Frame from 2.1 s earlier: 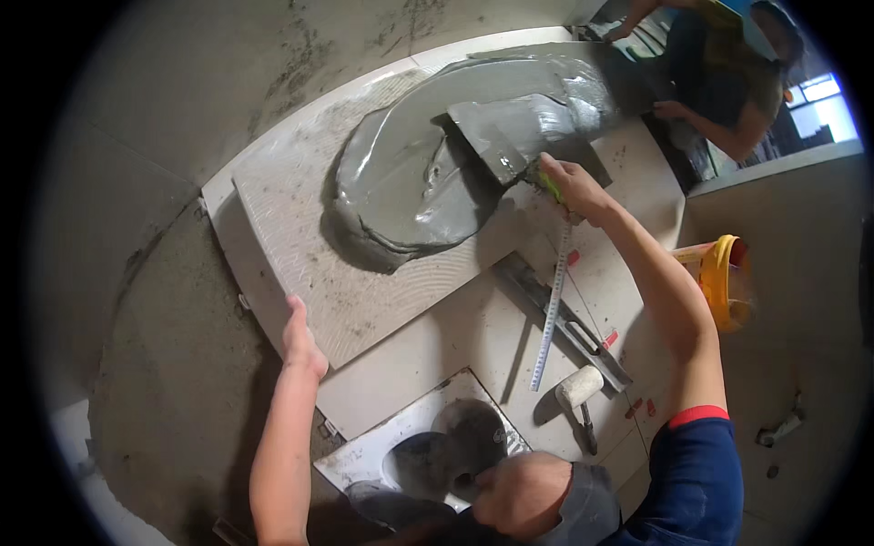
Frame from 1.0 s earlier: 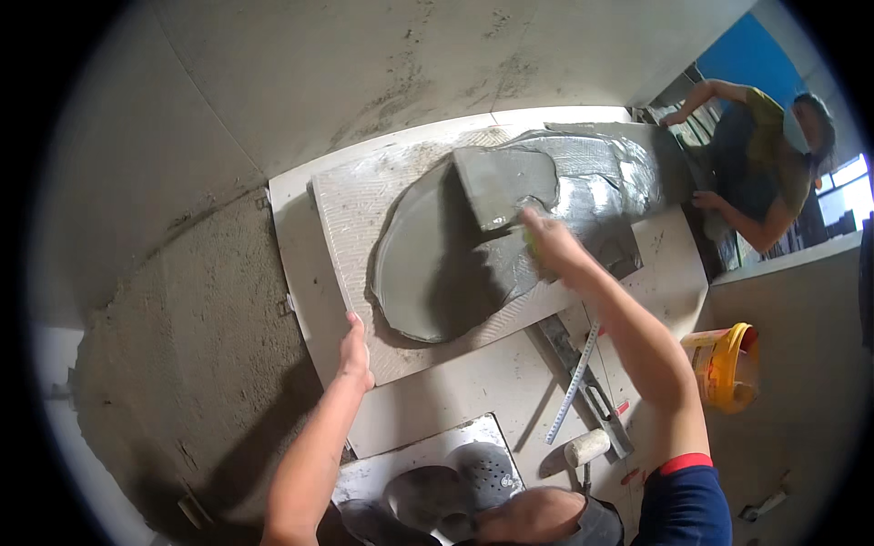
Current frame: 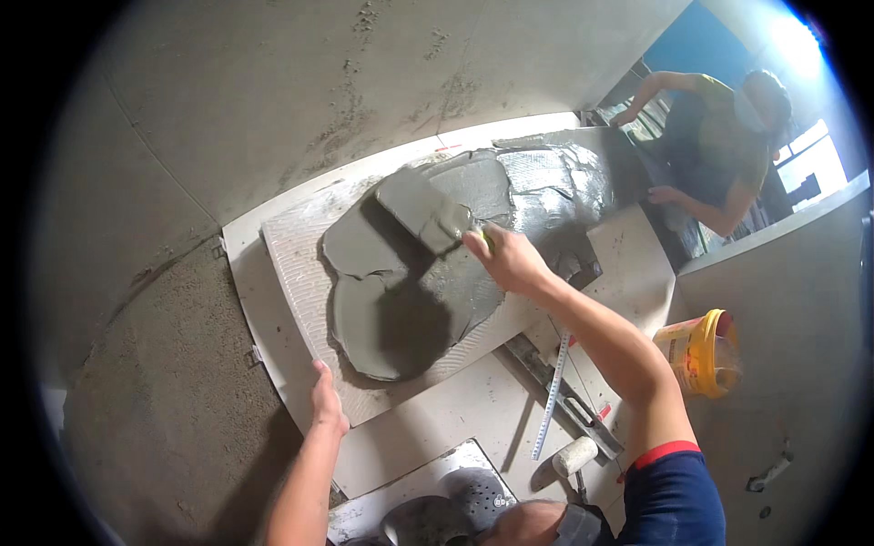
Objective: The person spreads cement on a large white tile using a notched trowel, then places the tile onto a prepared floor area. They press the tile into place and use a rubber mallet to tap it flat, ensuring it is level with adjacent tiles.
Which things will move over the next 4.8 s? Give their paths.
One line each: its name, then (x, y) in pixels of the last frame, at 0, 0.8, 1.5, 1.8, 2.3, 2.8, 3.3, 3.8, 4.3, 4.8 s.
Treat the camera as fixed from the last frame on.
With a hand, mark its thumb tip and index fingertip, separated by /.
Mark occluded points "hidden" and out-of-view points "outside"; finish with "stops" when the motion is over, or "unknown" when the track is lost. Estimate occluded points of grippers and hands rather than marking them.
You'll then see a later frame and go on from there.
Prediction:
notched trowel with green handle: (429, 216) (461, 181) (469, 159) (333, 235) (557, 167) (379, 241) (435, 315) (315, 215) (338, 214) (276, 347)
large white tile with cement-coated back: (457, 259) (457, 250) (461, 252) (458, 255) (474, 249) (456, 252) (460, 237) (461, 243) stops
left hand: (318, 359)/(329, 371) (323, 364)/(327, 377) (325, 360)/(335, 370) (321, 362)/(342, 368) (345, 363)/(346, 377) (336, 363)/(342, 375) (338, 360)/(353, 365) (336, 363)/(356, 372) (267, 390)/(288, 409) (238, 442)/(282, 448)
right hand: (468, 236)/(488, 248) (503, 205)/(511, 218) (491, 190)/(503, 190) (375, 250)/(395, 251) (573, 179)/(572, 198) (430, 251)/(432, 271) (469, 334)/(468, 309) (357, 226)/(378, 216) (388, 234)/(408, 223) (310, 340)/(333, 325)

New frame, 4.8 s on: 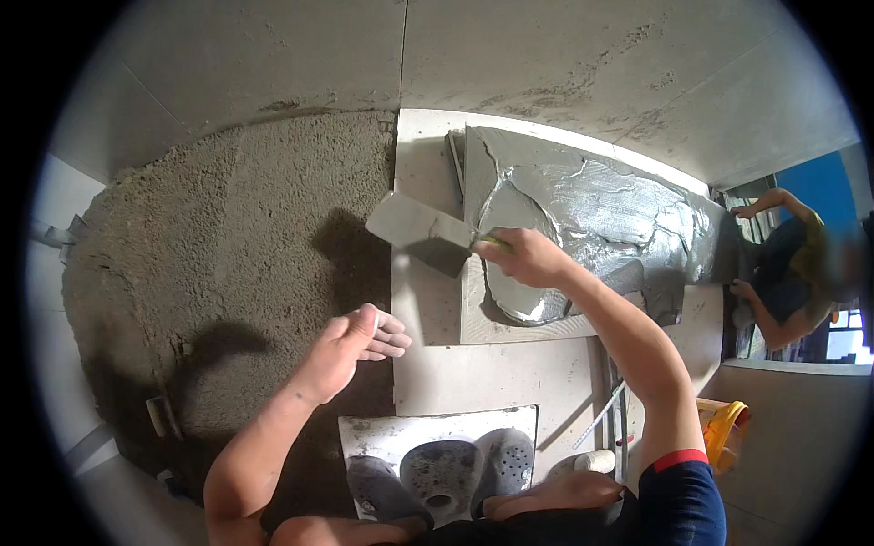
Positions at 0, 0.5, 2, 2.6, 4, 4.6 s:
notched trowel with green handle: (430, 235) (531, 232) (504, 382) (498, 269) (619, 357) (581, 270)
left hand: (366, 304)/(397, 332) (348, 303)/(382, 333) (347, 308)/(380, 340) (317, 298)/(355, 326) (390, 291)/(397, 317) (429, 265)/(441, 293)
right hand: (482, 244)/(493, 244) (585, 254)/(591, 277) (556, 412)/(566, 407) (537, 324)/(550, 330) (592, 401)/(598, 404) (565, 324)/(577, 318)

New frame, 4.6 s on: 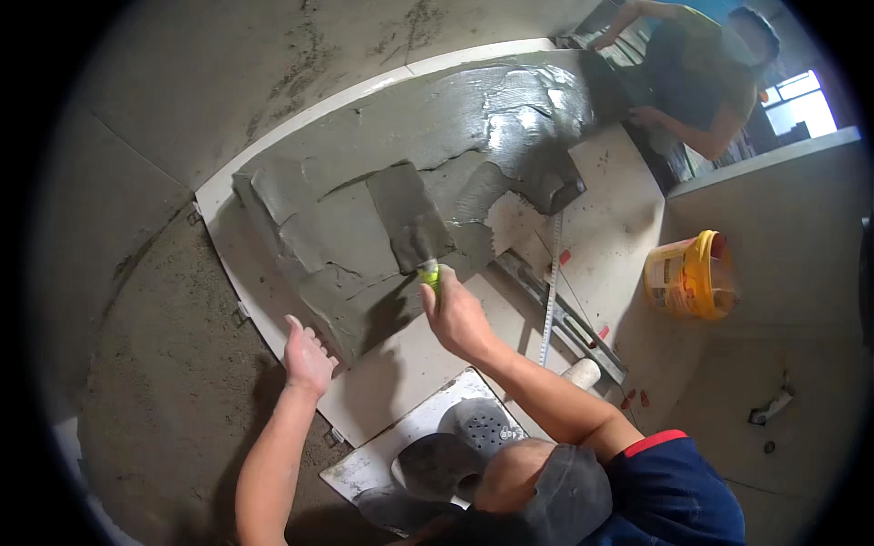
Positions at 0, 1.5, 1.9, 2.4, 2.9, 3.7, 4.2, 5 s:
notched trowel with green handle: (410, 224) (536, 214) (569, 264) (585, 233) (595, 185) (539, 183) (428, 374) (444, 368)
large white tile with cement-coated back: (417, 184) (439, 186) (434, 188) (451, 191) (452, 188) (429, 196) (418, 198) (417, 199)
left hand: (286, 315)/(324, 321) (300, 323)/(329, 319) (297, 322)/(323, 320) (298, 322)/(318, 326) (294, 324)/(315, 328) (306, 318)/(340, 313) (306, 319)/(335, 312) (302, 321)/(326, 314)
right hand: (426, 288)/(440, 271) (556, 265)/(544, 274) (582, 304)/(575, 318) (593, 259)/(589, 266) (618, 207)/(610, 222) (574, 212)/(558, 222) (505, 394)/(503, 389) (520, 387)/(527, 388)

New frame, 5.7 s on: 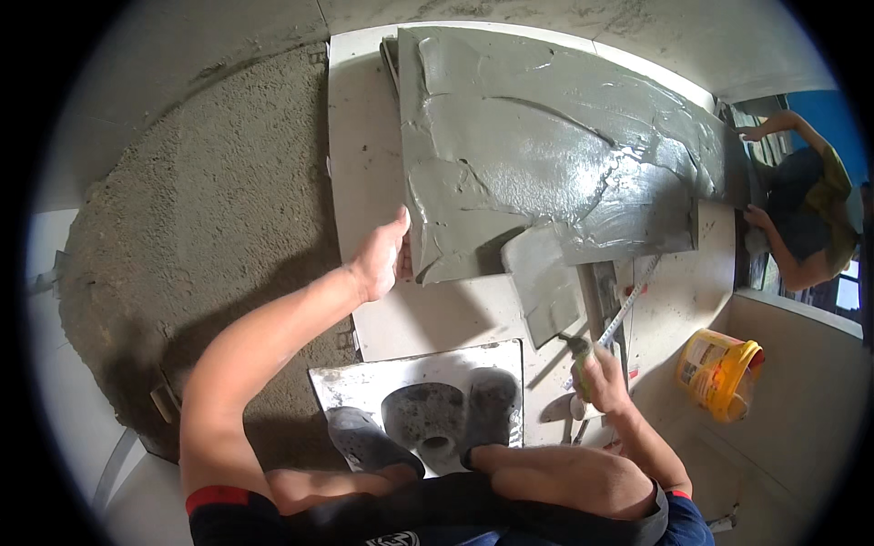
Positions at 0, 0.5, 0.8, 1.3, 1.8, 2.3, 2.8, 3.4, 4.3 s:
notched trowel with green handle: (549, 289) (447, 333) (513, 227) (413, 106) (510, 122) (766, 222) (778, 226) (777, 218) (780, 199)
left hand: (408, 205)/(434, 220) (414, 209)/(436, 226) (397, 213)/(412, 242) (406, 256)/(412, 254) (390, 272)/(407, 252) (382, 272)/(402, 256) (394, 270)/(417, 254) (399, 270)/(418, 253) (393, 271)/(411, 254)
right hand: (585, 356)/(577, 364) (516, 393)/(522, 385) (565, 311)/(567, 320) (473, 146)/(486, 161) (568, 192)/(545, 208) (774, 255)/(763, 251) (794, 253)/(786, 247) (794, 248)/(786, 239) (802, 235)/(794, 230)

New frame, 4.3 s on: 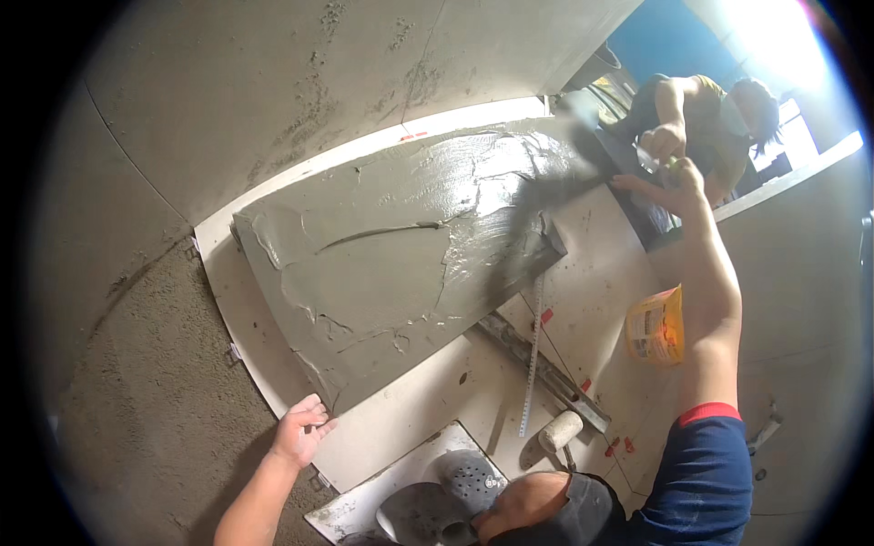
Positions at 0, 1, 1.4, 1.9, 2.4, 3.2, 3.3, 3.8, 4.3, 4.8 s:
large white tile with cement-coated back: (417, 246) (453, 256) (453, 256) (453, 256) (453, 256) (453, 256) (453, 256) (466, 249) (465, 248) (484, 228)
left hand: (317, 418)/(326, 397) outside unknown
right hand: (669, 162)/(660, 162) (712, 472)/(712, 479) (761, 472)/(754, 484) (781, 474)/(773, 488) (820, 440)/(806, 462) (619, 221)/(604, 239) (605, 211)/(590, 231) (606, 186)/(595, 203) (612, 194)/(601, 201) (633, 181)/(615, 188)

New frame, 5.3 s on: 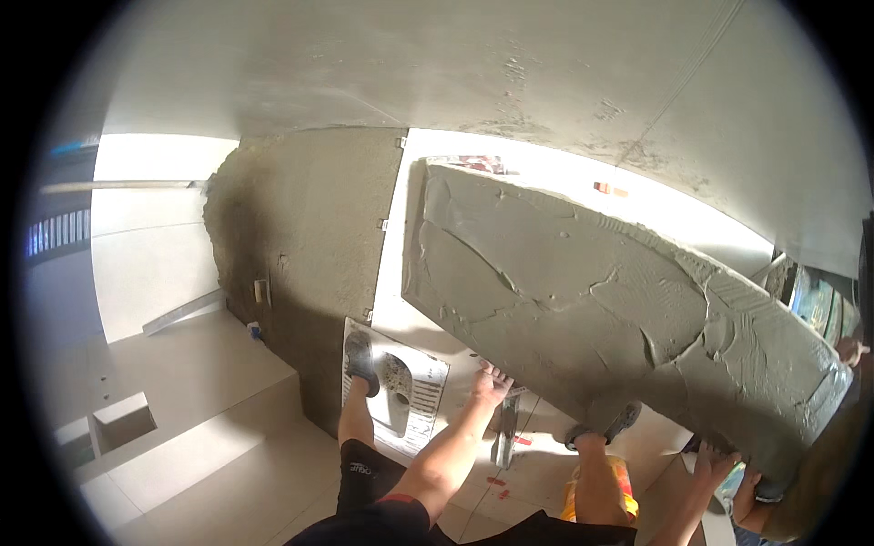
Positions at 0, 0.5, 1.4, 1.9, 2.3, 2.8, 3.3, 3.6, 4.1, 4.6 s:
large white tile with cement-coated back: (615, 307) (613, 309) (627, 309) (539, 202) (426, 157) (324, 137) hidden hidden (192, 58) (181, 140)
left hand: (488, 357)/(494, 361) (467, 364)/(475, 364) (415, 354)/(439, 355) (415, 349)/(436, 346) (439, 349)/(461, 347) (395, 360)/(408, 361) (204, 309)/(210, 317) unknown
right hand: (739, 445)/(735, 432) (745, 481)/(742, 465) unknown

